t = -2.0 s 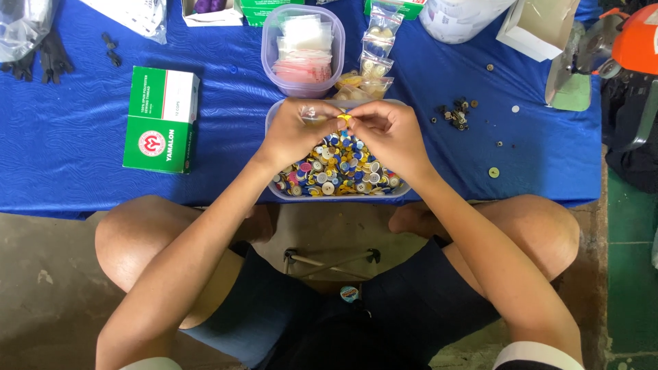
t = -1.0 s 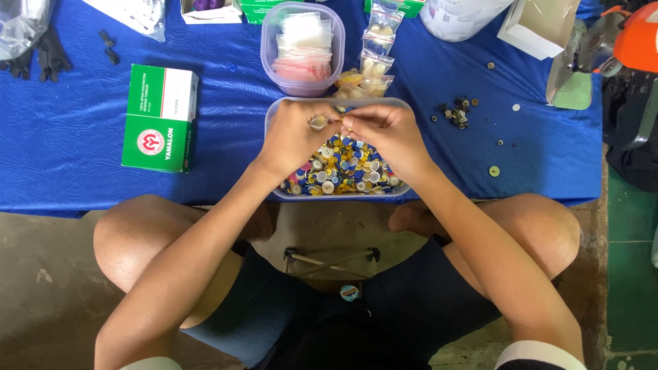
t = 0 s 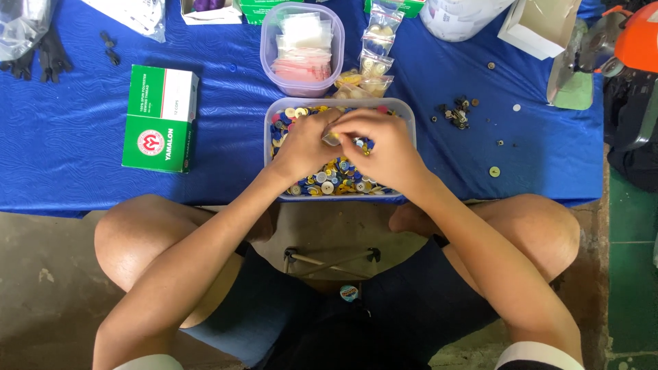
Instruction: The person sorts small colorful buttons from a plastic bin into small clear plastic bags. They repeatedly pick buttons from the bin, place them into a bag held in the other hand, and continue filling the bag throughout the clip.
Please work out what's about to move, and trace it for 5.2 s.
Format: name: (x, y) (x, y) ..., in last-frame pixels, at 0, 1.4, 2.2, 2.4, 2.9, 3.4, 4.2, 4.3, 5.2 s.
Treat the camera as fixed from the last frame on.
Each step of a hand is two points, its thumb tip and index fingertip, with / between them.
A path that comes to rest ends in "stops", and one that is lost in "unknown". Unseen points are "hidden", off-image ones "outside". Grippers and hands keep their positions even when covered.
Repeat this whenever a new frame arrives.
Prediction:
small clear plastic bag: (330, 137) hidden (322, 144) (324, 144) (325, 141) (313, 121) stops
bunch of yellow buttons: hidden hidden hidden hidden hidden (337, 132) (343, 120) stops
left hand: (351, 140)/(345, 130) (302, 143)/(298, 139) (328, 157)/(322, 142) (327, 162)/(320, 146) (335, 155)/(327, 144) (336, 130)/(334, 125) (334, 122)/(342, 113) (334, 124)/(343, 113) (338, 118)/(341, 112)
right hand: (341, 132)/(327, 125) (338, 155)/(333, 144) (347, 165)/(343, 156) (343, 163)/(339, 153) (340, 153)/(340, 141) (337, 149)/(339, 125) (349, 113)/(341, 117) (346, 115)/(341, 117) (344, 124)/(339, 118)

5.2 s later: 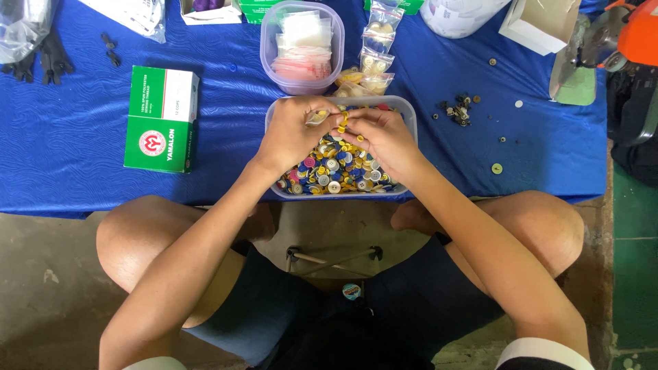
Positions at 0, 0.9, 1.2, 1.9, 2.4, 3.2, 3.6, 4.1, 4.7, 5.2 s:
small clear plastic bag: (317, 117) (329, 132) (329, 134) (324, 121) (319, 118) (333, 133) (339, 136) (335, 135) (308, 107) (315, 121)
bunch of yellow buttons: (342, 123) (355, 132) (351, 136) (350, 124) (345, 128) (360, 116) (350, 133) hidden hidden hidden
left hand: (338, 117)/(341, 111) (338, 132)/(343, 127) (334, 130)/(340, 129) (340, 122)/(342, 118) (340, 118)/(348, 115) (351, 144)/(337, 132) (359, 151)/(347, 129) (354, 140)/(344, 134) (329, 91)/(321, 97) (309, 155)/(302, 154)
right hand: (345, 123)/(340, 117) (358, 128)/(341, 120) (352, 132)/(338, 122) (352, 127)/(341, 116) (352, 123)/(346, 119) (366, 118)/(350, 104) (358, 130)/(338, 124) (351, 130)/(335, 130) (352, 133)/(340, 134) (347, 158)/(341, 151)

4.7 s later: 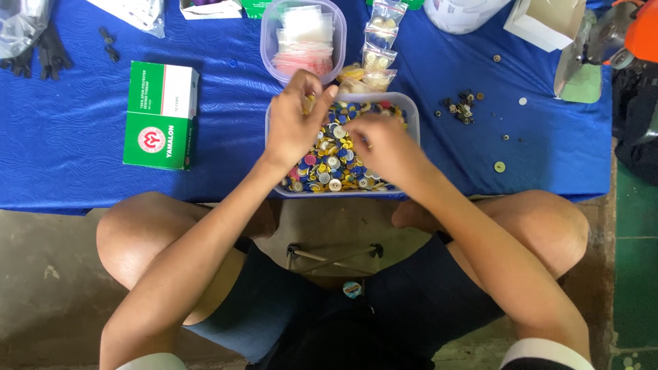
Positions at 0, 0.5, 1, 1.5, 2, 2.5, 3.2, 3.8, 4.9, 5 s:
small clear plastic bag: (309, 103) (316, 117) (322, 129) (313, 138) (318, 137) stops
left hand: (331, 87)/(322, 93) (310, 152)/(303, 150) (329, 124)/(337, 127) (335, 107)/(340, 111) (335, 114)/(344, 113) (335, 115)/(347, 113) (332, 119)/(346, 120) (331, 113)/(343, 114) stops
right hand: (354, 130)/(341, 130) (348, 155)/(343, 148) (357, 141)/(345, 131) (356, 125)/(348, 117) (354, 120)/(350, 108) (350, 126)/(345, 117) (352, 119)/(342, 113) (354, 127)/(342, 126) (349, 127)/(343, 123) (353, 123)/(345, 119)

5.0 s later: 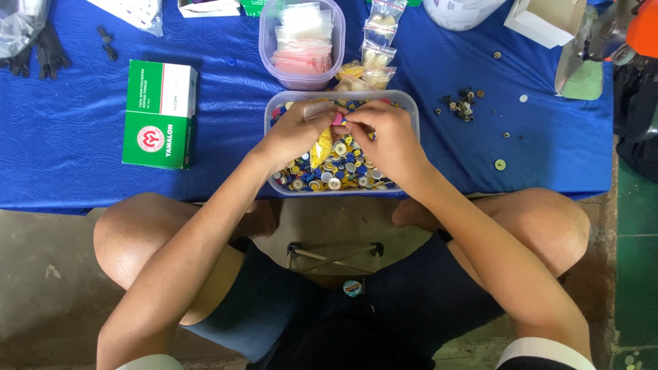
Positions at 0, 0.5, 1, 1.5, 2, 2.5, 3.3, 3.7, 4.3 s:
small clear plastic bag: (321, 136) (319, 115) (322, 118) (330, 131) (330, 128) (310, 108) (318, 127) (317, 117) (321, 122)
yellow button: hidden (348, 117) (349, 109) (335, 124) hidden hidden hidden hidden hidden
pink button: (337, 118) (327, 137) stops
left hand: (333, 111)/(346, 113) (341, 116)/(346, 109) (347, 126)/(344, 109) (353, 141)/(348, 124) (358, 140)/(352, 123) (327, 91)/(335, 113) (316, 125)/(314, 137) (322, 114)/(327, 126) (321, 123)/(322, 119)
right hand: (352, 121)/(343, 117) (350, 119)/(343, 106) (352, 111)/(350, 97) (343, 122)/(331, 118) (342, 121)/(332, 114) (358, 111)/(351, 108) (366, 136)/(362, 130) (360, 123)/(352, 112) (363, 135)/(355, 122)

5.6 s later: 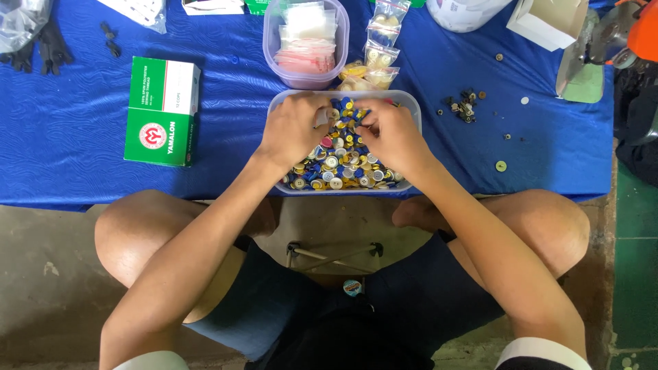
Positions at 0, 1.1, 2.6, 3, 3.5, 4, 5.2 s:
small clear plastic bag: (323, 117) (339, 128) (334, 127) (334, 126) (326, 115) (326, 113) (321, 110)
left hand: (324, 122)/(328, 112) (338, 126)/(347, 116) (328, 128)/(336, 127) (331, 124)/(339, 125) (337, 116)/(343, 112) (338, 110)/(348, 109) (351, 106)/(357, 103)
right hand: (362, 127)/(354, 105) (369, 127)/(364, 119) (354, 125)/(350, 119) (350, 130)/(347, 120) (355, 127)/(347, 120) (352, 119)/(345, 109) (345, 115)/(348, 103)

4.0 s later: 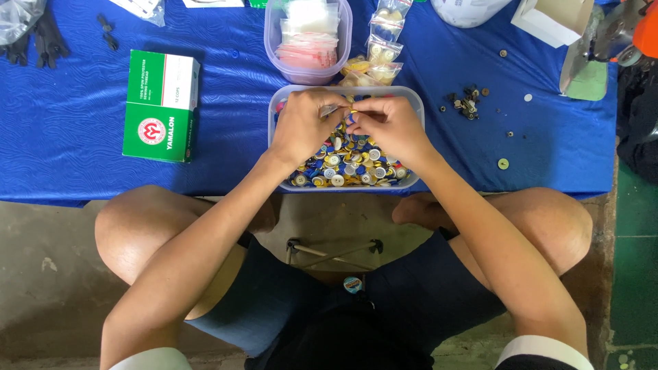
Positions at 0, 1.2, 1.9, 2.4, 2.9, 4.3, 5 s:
small clear plastic bag: (328, 110) (324, 107) (331, 108) (340, 127) (341, 123) (351, 160) (344, 151)
yellow button: (352, 110) (356, 104) (359, 102) (347, 122) hidden hidden hidden
left hand: (341, 108)/(350, 106) (353, 103)/(360, 101) (363, 137)/(353, 85) (354, 142)/(364, 93) (356, 137)/(363, 89) (353, 165)/(355, 159) (335, 162)/(347, 142)
right hand: (354, 117)/(347, 107) (348, 113)/(351, 100) (357, 110)/(357, 103) (352, 125)/(346, 119) (354, 116)/(348, 111) (365, 154)/(365, 150) (364, 156)/(361, 148)

